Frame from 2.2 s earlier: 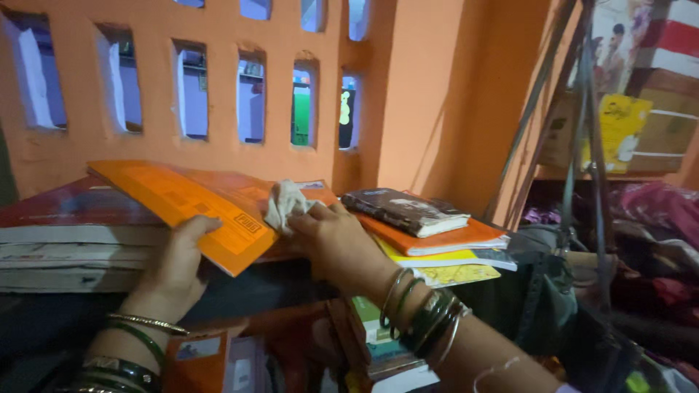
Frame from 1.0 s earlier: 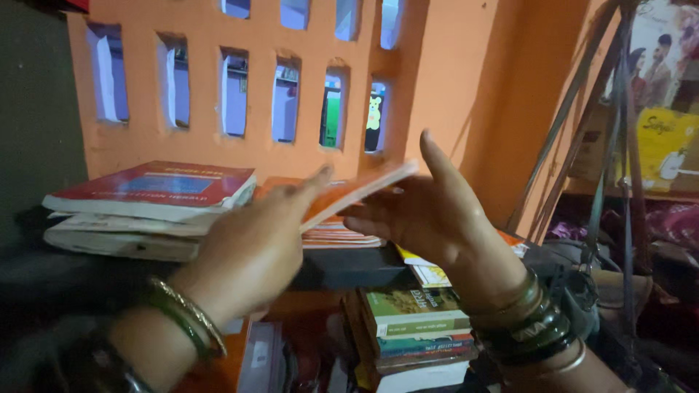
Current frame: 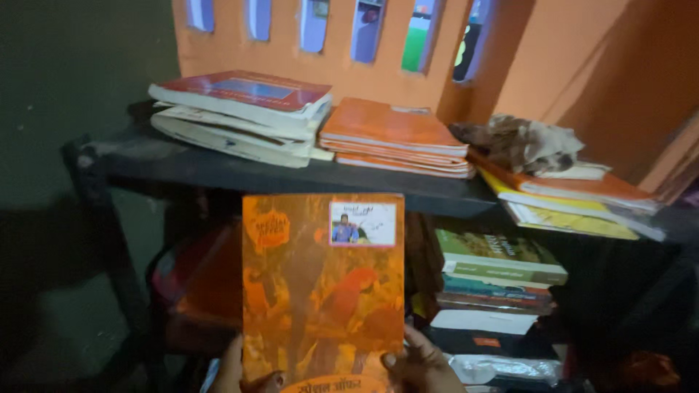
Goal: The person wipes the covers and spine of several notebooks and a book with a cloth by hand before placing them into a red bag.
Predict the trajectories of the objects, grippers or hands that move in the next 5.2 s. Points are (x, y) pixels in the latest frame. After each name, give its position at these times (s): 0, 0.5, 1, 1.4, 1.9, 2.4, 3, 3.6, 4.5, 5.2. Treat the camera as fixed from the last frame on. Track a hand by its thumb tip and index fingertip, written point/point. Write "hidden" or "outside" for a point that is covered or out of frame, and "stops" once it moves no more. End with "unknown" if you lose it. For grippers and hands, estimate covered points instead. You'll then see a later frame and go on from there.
orange notebook with photo label: (323, 300) (277, 332) (247, 277) (252, 267) (252, 267) (250, 267) (242, 220) (242, 220) hidden hidden
crumpled off-white cloth: (526, 145) (526, 145) (526, 145) (526, 145) (526, 145) (526, 145) (526, 145) (519, 136) (366, 130) (335, 115)
left hand: (288, 351)/(273, 314) (236, 359)/(215, 331) (203, 301)/(186, 289) (218, 303)/(199, 270) (214, 309)/(198, 289) (210, 314)/(195, 285) (311, 276)/(312, 229) (402, 163)/(390, 120) (383, 157)/(355, 114) (404, 161)/(361, 147)
right hand: (386, 361)/(382, 318) (325, 354)/(313, 328) (279, 317)/(285, 299) (291, 317)/(288, 308) (295, 308)/(296, 303) (283, 312)/(281, 305) (324, 254)/(306, 226) (479, 167)/(505, 125) (397, 125)/(397, 96) (353, 122)/(348, 121)

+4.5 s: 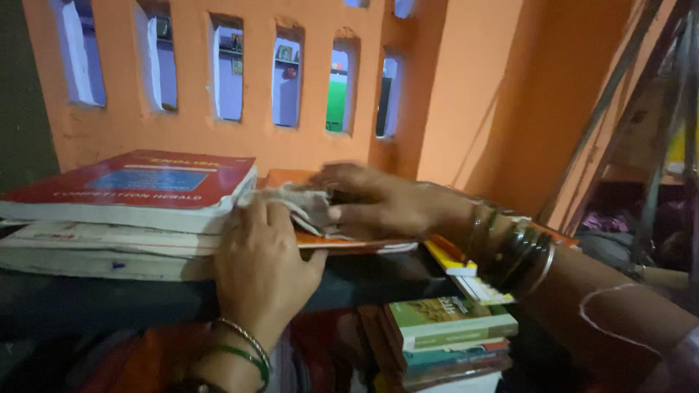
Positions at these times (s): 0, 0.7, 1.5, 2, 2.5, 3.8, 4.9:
orange notebook with photo label: (322, 213) (324, 220) (327, 210) (325, 188) (324, 206) (317, 112) (312, 215)
crumpled off-white cloth: (300, 207) (264, 185) (332, 182) (287, 204) (373, 232) (425, 212) (296, 204)
left hand: (323, 247)/(284, 206) (348, 248)/(296, 239) (345, 244)/(287, 238) (331, 248)/(250, 157) (344, 255)/(267, 171) (265, 60)/(268, 88) (254, 213)/(291, 202)
right hand: (334, 214)/(329, 177) (285, 194)/(279, 192) (350, 199)/(343, 192) (310, 255)/(293, 241) (407, 259)/(389, 232) (463, 208)/(444, 207) (291, 205)/(283, 192)

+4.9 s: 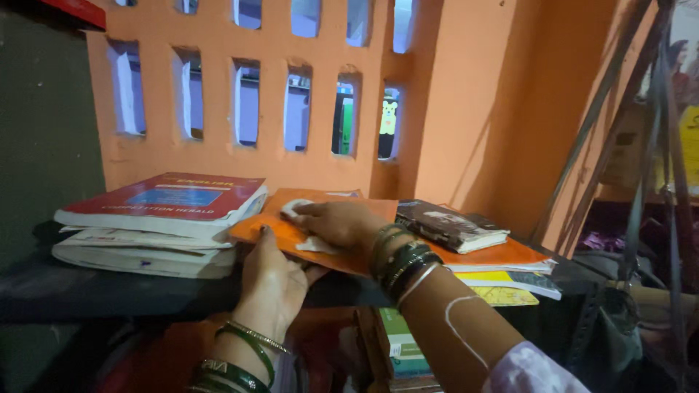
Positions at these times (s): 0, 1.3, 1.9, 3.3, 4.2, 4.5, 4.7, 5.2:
orange notebook with photo label: (317, 231) (323, 241) (322, 238) (322, 229) (262, 258) outside outside outside
crumpled off-white cloth: (304, 222) (275, 230) (302, 201) (341, 241) (443, 240) stops
left hand: (264, 227)/(296, 219) (298, 241)/(303, 227) (297, 238)/(306, 234) (299, 234)/(305, 214) (227, 328)/(237, 274) outside outside outside
right hand: (295, 220)/(290, 211) (282, 227)/(274, 224) (311, 215)/(302, 208) (370, 302)/(334, 264) (399, 253)/(348, 255) (399, 353)/(343, 319) outside outside

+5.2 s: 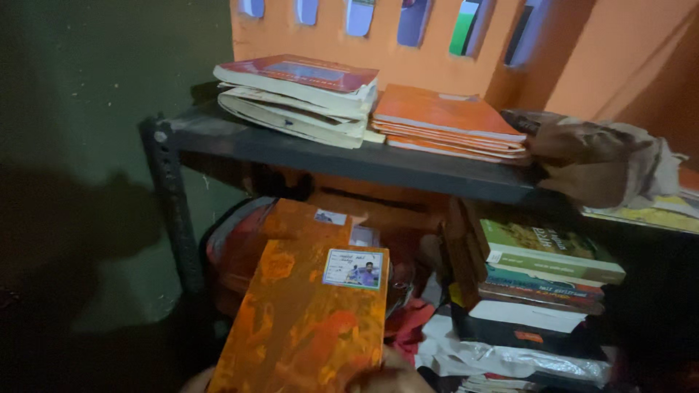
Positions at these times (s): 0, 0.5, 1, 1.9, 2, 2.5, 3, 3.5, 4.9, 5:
orange notebook with photo label: (308, 327) (304, 271) (313, 244) (307, 243) (306, 242) (306, 244) (307, 245) (305, 244) (331, 257) (331, 257)
crumpled off-white cloth: (601, 162) (601, 162) (601, 162) (601, 162) (601, 162) (601, 162) (601, 162) (601, 162) (601, 162) (635, 161)
left hand: (241, 327)/(245, 315) (257, 287)/(262, 280) (282, 251)/(277, 245) (264, 267)/(257, 259) (265, 266)/(258, 255) (271, 274)/(264, 270) (269, 274)/(257, 263) (274, 271)/(261, 270) (452, 158)/(461, 113) (454, 154)/(445, 103)
right hand: (361, 383)/(343, 339) (346, 282)/(340, 264) (326, 293)/(333, 258) (330, 280)/(333, 269) (328, 287)/(334, 270) (323, 294)/(328, 275) (336, 284)/(347, 265) (336, 279)/(333, 257) (496, 157)/(500, 119) (515, 155)/(518, 114)

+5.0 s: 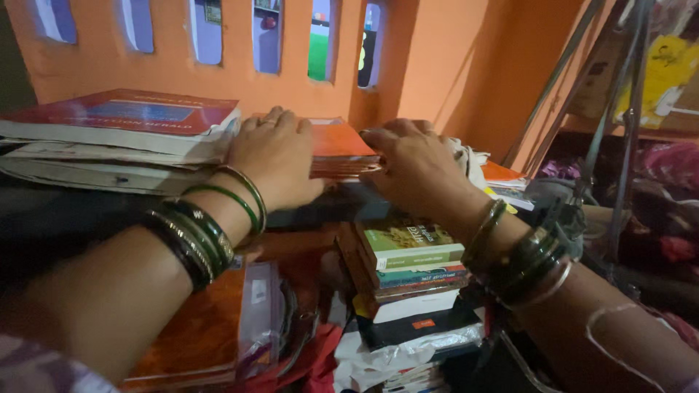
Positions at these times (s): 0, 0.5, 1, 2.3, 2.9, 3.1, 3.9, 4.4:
orange notebook with label: (328, 140) (328, 140) (304, 139) (303, 144) (303, 138) (298, 138) (300, 127) (310, 140)
crumpled off-white cloth: (464, 162) (439, 172) (332, 106) (270, 117) (326, 121) (321, 126) (290, 153) (411, 156)
left hand: (319, 182)/(300, 132) (303, 170)/(292, 168) (291, 170)/(271, 151) (305, 167)/(265, 160) (297, 161)/(260, 157) (297, 162)/(257, 156) (286, 163)/(236, 87) (295, 175)/(259, 139)
right hand: (371, 176)/(366, 138) (424, 156)/(418, 136) (316, 100)/(308, 54) (292, 128)/(257, 115) (313, 126)/(315, 134) (325, 137)/(324, 137) (329, 171)/(298, 155) (416, 176)/(407, 144)

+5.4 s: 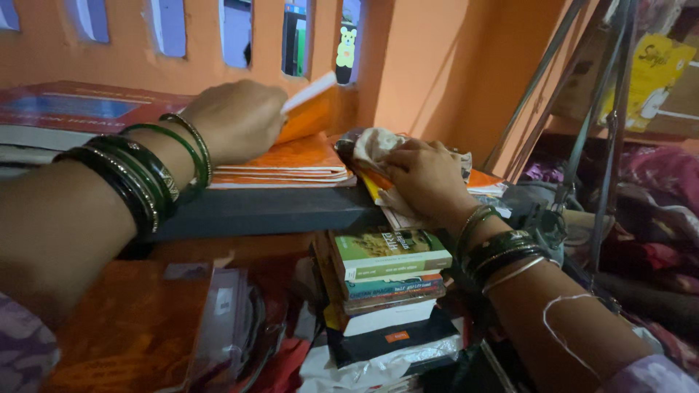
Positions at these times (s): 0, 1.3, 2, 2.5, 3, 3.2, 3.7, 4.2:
orange notebook with label: (297, 112) (264, 151) (278, 144) (242, 157) (254, 161) (252, 162) (247, 157) (259, 152)
crumpled off-white cloth: (388, 158) (366, 108) (181, 149) (245, 144) (200, 127) (202, 123) (212, 111) (291, 123)
left hand: (284, 127)/(264, 132) (182, 165)/(195, 142) (172, 146)/(185, 129) (208, 165)/(217, 161) (209, 168)/(209, 173) (207, 172)/(208, 180) (201, 165)/(195, 177) (191, 166)/(186, 151)
right hand: (390, 169)/(387, 162) (373, 102)/(373, 98) (196, 186)/(196, 164) (247, 153)/(248, 141) (214, 132)/(201, 132) (214, 131)/(208, 132) (227, 137)/(202, 120) (281, 143)/(290, 135)

